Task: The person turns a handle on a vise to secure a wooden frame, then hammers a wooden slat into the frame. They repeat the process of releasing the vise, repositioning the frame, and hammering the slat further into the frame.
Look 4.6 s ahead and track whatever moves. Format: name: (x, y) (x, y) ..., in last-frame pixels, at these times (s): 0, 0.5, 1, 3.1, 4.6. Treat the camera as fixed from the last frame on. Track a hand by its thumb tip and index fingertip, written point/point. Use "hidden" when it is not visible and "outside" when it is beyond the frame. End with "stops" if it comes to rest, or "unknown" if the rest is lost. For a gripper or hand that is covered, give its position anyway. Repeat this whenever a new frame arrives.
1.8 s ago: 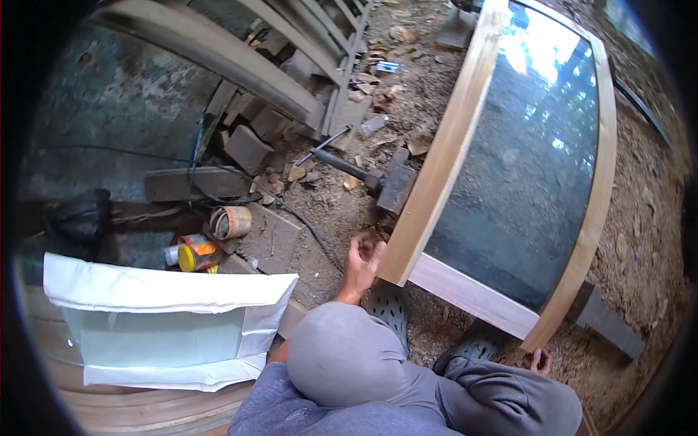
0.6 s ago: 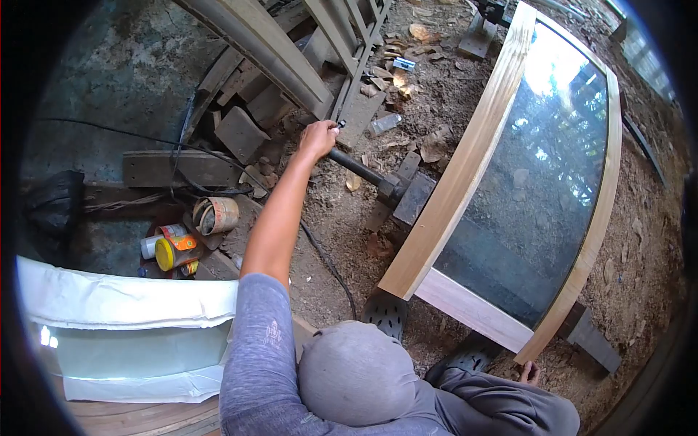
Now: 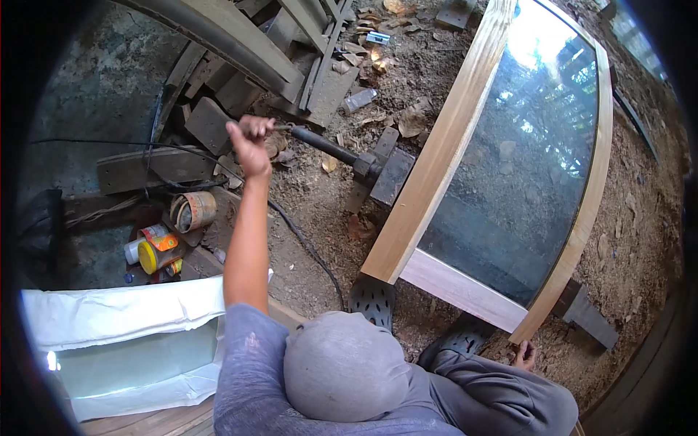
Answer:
metal vise crank handle: (278, 128) (291, 128) (292, 91) (286, 133) (286, 133)
left hand: (226, 126)/(253, 132) (308, 158)/(287, 147) (299, 74)/(300, 81) (236, 305)/(287, 244) unknown
right hand: (524, 342)/(522, 343) (525, 342)/(524, 342) (526, 342)/(524, 342) (580, 411)/(591, 388) unknown

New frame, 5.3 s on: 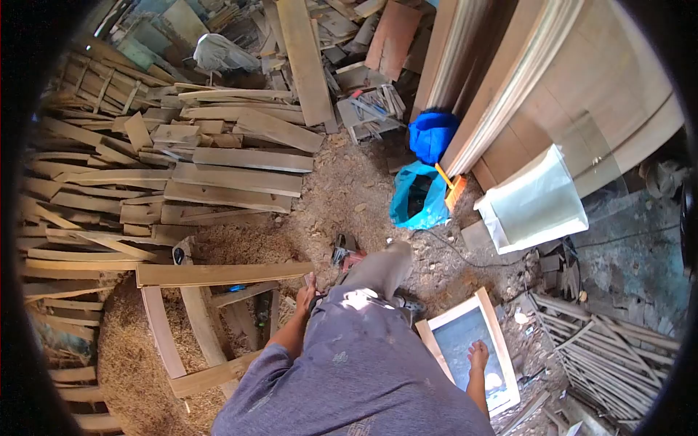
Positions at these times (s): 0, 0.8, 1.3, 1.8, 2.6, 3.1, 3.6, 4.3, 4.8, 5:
claw hammer with wooden handle: (384, 100) (384, 100) (386, 93) (382, 91) (412, 317) (408, 343) (464, 327) (475, 321) stops
left hand: (311, 273)/(320, 293) (345, 193)/(340, 183) (340, 181)/(335, 174) (342, 182)/(339, 176) (370, 235)/(377, 226) (439, 305)/(440, 300) (467, 302)/(464, 296) (479, 302)/(478, 296) stops
right hand: (477, 341)/(477, 339) (404, 195)/(409, 198) (385, 102)/(391, 98) (381, 99)/(387, 96) (407, 311)/(405, 318) (408, 344)/(404, 341) (464, 327)/(462, 327) (471, 325)/(471, 326) (470, 323)/(467, 323) (470, 320)/(467, 320)

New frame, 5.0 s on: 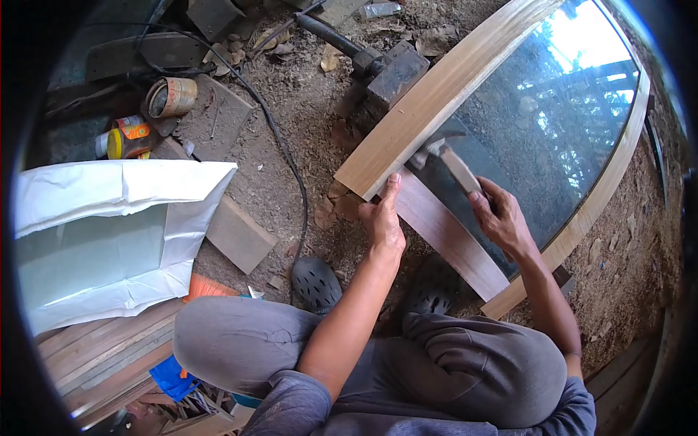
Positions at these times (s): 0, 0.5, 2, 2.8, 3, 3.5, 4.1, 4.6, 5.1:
claw hammer with wooden handle: (458, 170) (470, 173) (510, 172) (482, 176) (478, 174) (456, 179) (503, 190) (549, 277) (540, 285)
wooden frame with glass pane: (534, 125) (533, 124) (528, 137) (532, 133) (532, 135) (523, 146) (521, 151) (502, 163) (498, 168)
pale pink wooden slat: (449, 234) (447, 234) (445, 232) (449, 233) (449, 234) (446, 235) (449, 234) (434, 238) (430, 237)
left hand: (397, 174)/(383, 170) (391, 181)/(376, 170) (358, 177)/(359, 173) (394, 184)/(384, 178) (395, 184)/(381, 175) (398, 179)/(379, 167) (397, 180)/(379, 168) (484, 291)/(480, 275) (489, 293)/(484, 285)
right hand: (472, 194)/(472, 188) (485, 204)/(488, 184) (511, 204)/(513, 188) (493, 200)/(491, 194) (488, 198)/(487, 195) (471, 200)/(468, 207) (514, 211)/(505, 207) (559, 291)/(558, 296) (549, 302)/(548, 303)

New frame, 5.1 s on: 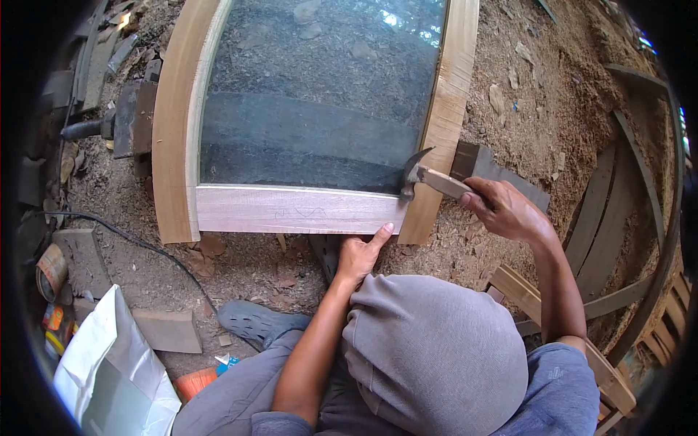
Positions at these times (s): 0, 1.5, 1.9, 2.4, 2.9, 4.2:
claw hammer with wooden handle: (442, 183) (393, 144) (264, 165) (242, 152) (229, 158) (441, 185)
wooden frame with glass pane: (318, 93) (315, 58) (277, 52) (261, 56) (260, 55) (311, 88)
pale pink wooden slat: (299, 210) (294, 206) (285, 220) (279, 219) (279, 219) (300, 207)
left hand: (391, 227)/(385, 219) (338, 211)/(330, 199) (217, 198)/(223, 189) (214, 196)/(221, 188) (214, 197)/(221, 188) (399, 224)/(390, 218)
right hand: (466, 197)/(468, 195) (417, 164)/(413, 156) (288, 180)/(293, 170) (263, 168)/(275, 159) (247, 171)/(260, 159) (462, 203)/(467, 204)

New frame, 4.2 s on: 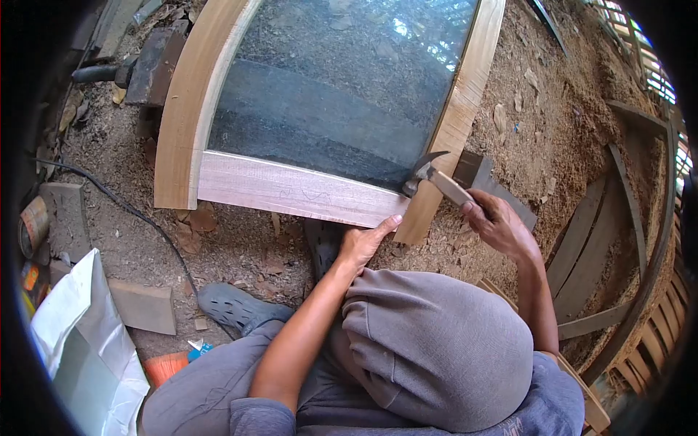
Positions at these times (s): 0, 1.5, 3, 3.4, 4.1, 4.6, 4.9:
claw hammer with wooden handle: (446, 186) (448, 127) (409, 145) (411, 149) (284, 152) (238, 152) (238, 154)
wooden frame with glass pane: (333, 76) (333, 84) (312, 31) (320, 26) (325, 27) (304, 26) (306, 26)
pale pink wooden slat: (302, 192) (305, 200) (285, 200) (292, 195) (288, 196) (282, 198) (284, 201)
left hand: (400, 220)/(388, 215) (344, 188)/(321, 188) (206, 166)/(203, 165) (206, 170)/(203, 166) (202, 177)/(192, 170) stops
right hand: (465, 205)/(467, 208) (454, 146)/(443, 138) (412, 180)/(408, 156) (417, 186)/(410, 165) (322, 173)/(306, 142) (281, 158)/(263, 133) (284, 164)/(268, 144)

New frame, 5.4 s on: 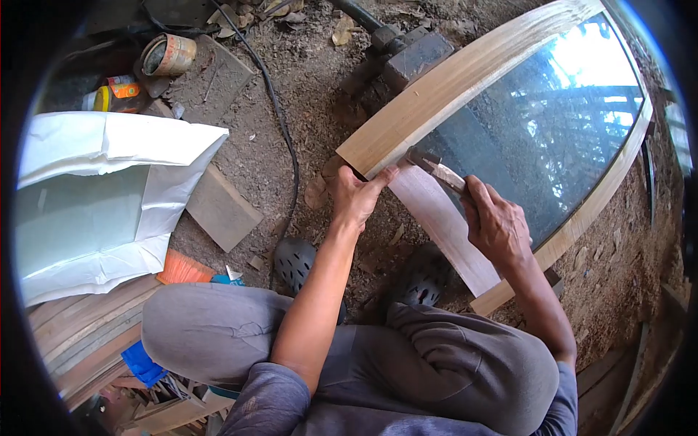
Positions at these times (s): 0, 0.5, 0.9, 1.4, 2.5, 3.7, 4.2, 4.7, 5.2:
metal vise crank handle: (284, 5) (284, 5) (284, 5) (284, 5) (284, 5) (284, 5) (284, 5) (284, 5) outside
claw hammer with wooden handle: (444, 174) (476, 173) (471, 168) (460, 163) (558, 333) hidden hidden hidden hidden
wooden frame with glass pane: (527, 129) (527, 131) (526, 132) (527, 131) (502, 158) (525, 149) (535, 132) stops
left hand: (396, 170)/(368, 161) (398, 171)/(376, 165) (408, 166)/(386, 158) (406, 166)/(387, 158) (406, 163)/(391, 157) (471, 255)/(451, 252) (311, 125)/(309, 68) (333, 17)/outside outside
right hand: (469, 200)/(471, 183) (488, 203)/(495, 182) (481, 197)/(484, 185) (475, 182)/(471, 192) (548, 343)/(544, 333) (463, 346)/(474, 341) (504, 278)/(510, 272) (535, 259)/(544, 246) (485, 356)/(493, 349)

